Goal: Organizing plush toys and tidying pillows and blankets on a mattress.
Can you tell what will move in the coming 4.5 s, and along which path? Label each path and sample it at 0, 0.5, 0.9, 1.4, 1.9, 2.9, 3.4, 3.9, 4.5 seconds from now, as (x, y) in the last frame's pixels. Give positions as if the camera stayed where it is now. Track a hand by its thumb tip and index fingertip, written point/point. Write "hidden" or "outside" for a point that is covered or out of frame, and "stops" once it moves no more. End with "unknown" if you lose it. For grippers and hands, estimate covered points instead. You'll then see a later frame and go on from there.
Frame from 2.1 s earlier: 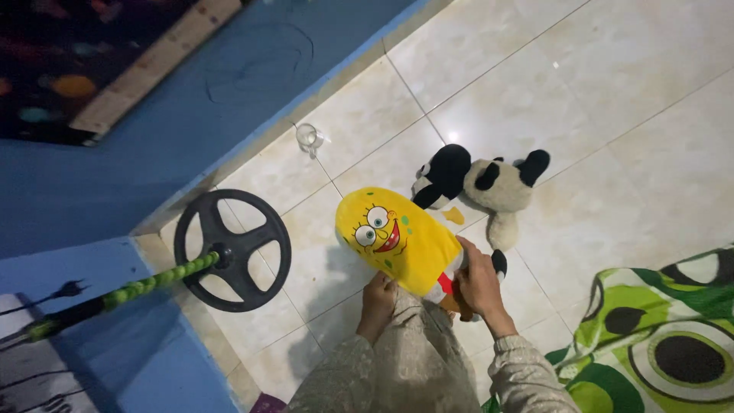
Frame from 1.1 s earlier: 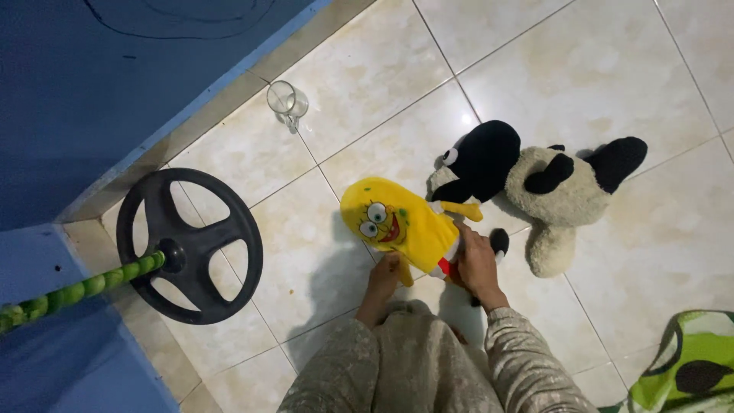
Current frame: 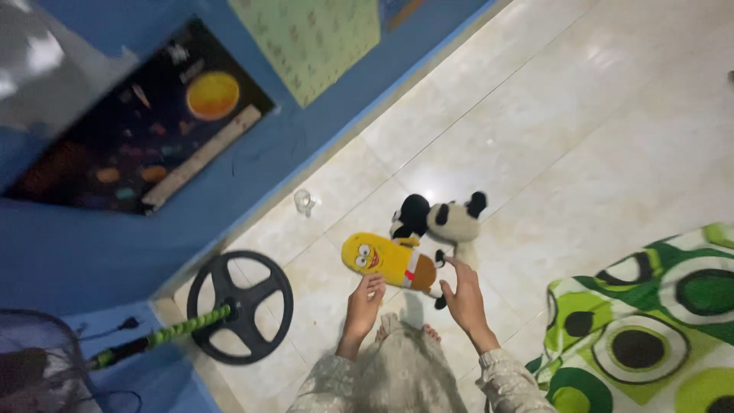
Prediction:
left hand: (383, 287)/(380, 276) (398, 294)/(399, 277) (422, 333)/(425, 314) (490, 375)/(496, 354) outside outside outside outside outside
right hand: (441, 283)/(448, 258) (498, 341)/(514, 311) (551, 401)/(581, 374) outside outside outside outside outside outside

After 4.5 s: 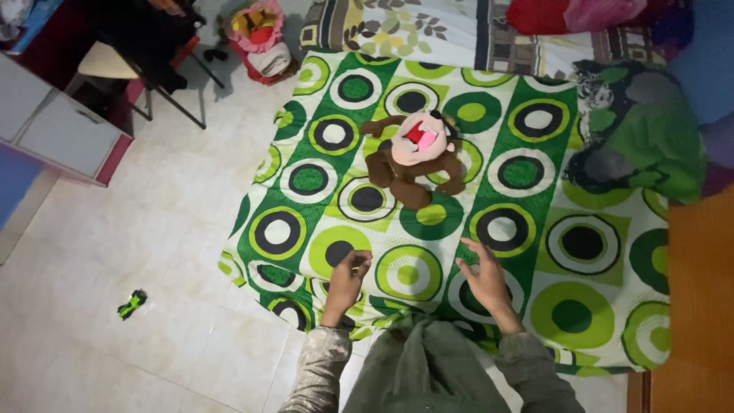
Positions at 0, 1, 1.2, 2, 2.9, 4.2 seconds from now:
brown Tasmanian Devil plush toy: (413, 153) (413, 153) (413, 153) (413, 153) (415, 154) (413, 218)
left hand: (368, 261)/(368, 254) (414, 220)/(413, 216) (418, 211)/(417, 206) (405, 204)/(404, 199) (410, 191)/(400, 176) (402, 247)/(399, 245)
right hand: (457, 260)/(462, 239) (481, 215)/(486, 195) (482, 206)/(486, 187) (455, 191)/(458, 179) (444, 179)/(451, 169) (443, 232)/(451, 227)

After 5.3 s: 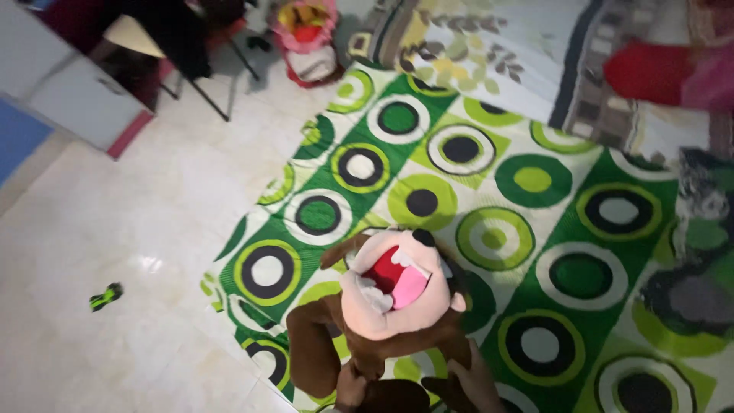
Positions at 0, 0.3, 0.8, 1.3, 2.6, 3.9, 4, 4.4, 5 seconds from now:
brown Tasmanian Devil plush toy: (388, 310) (355, 333) (312, 377) outside outside outside outside outside outside
left hand: (371, 371)/(372, 360) (345, 400)/(346, 385) outside outside outside outside outside outside outside
right hand: (449, 361)/(456, 341) (432, 372)/(445, 343) (398, 389)/(420, 341) outside/(376, 387) outside outside outside outside outside

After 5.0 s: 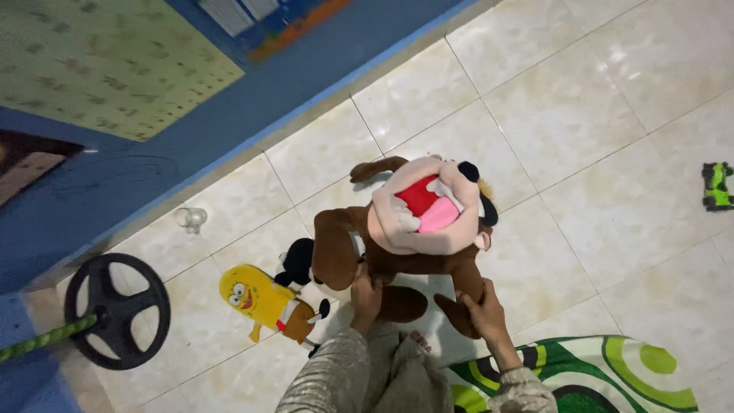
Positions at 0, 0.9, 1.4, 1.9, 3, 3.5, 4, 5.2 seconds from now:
brown Tasmanian Devil plush toy: (413, 227) (400, 216) (395, 221) (393, 222) (394, 238) stops
left hand: (377, 278)/(370, 259) (375, 251)/(369, 236) (371, 256)/(364, 247) (377, 259)/(372, 249) (389, 278)/(387, 259) (397, 340)/(396, 309) outside/(431, 385) outside
right hand: (462, 294)/(475, 281) (437, 254)/(447, 249) (428, 261)/(438, 252) (431, 269)/(441, 256) (445, 290)/(462, 267) (488, 368)/(510, 330) outside outside

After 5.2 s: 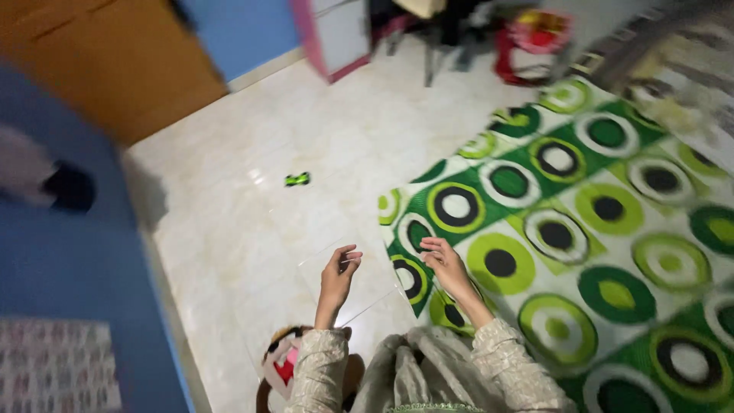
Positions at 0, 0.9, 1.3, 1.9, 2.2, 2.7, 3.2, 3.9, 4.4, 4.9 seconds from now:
left hand: (357, 260)/(355, 247) (487, 284)/(488, 271) (562, 343)/(564, 326) outside outside outside outside outside outside outside
right hand: (425, 255)/(424, 241) (557, 338)/(564, 323) outside/(657, 403) outside outside outside outside outside outside outside

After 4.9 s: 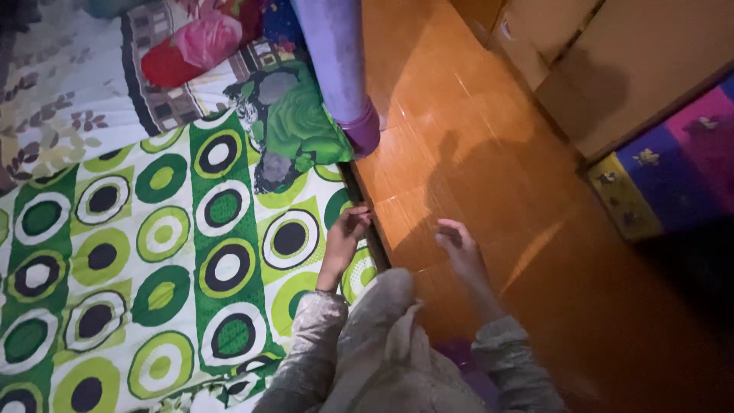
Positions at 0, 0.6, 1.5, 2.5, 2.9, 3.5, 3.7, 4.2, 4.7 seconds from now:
left hand: (366, 221)/(367, 210) (371, 170)/(369, 164) (330, 73)/(328, 72) (351, 104)/(343, 108) (369, 127)/(362, 132) (368, 179)/(364, 183) (370, 192)/(366, 196) (369, 203)/(364, 206) (374, 202)/(369, 206)
right hand: (440, 236)/(440, 223) (435, 189)/(433, 181) (392, 79)/(387, 75) (371, 64)/(362, 66) (378, 86)/(368, 89) (367, 154)/(359, 154) (369, 173)/(362, 173) (369, 192)/(362, 191) (371, 201)/(362, 196)

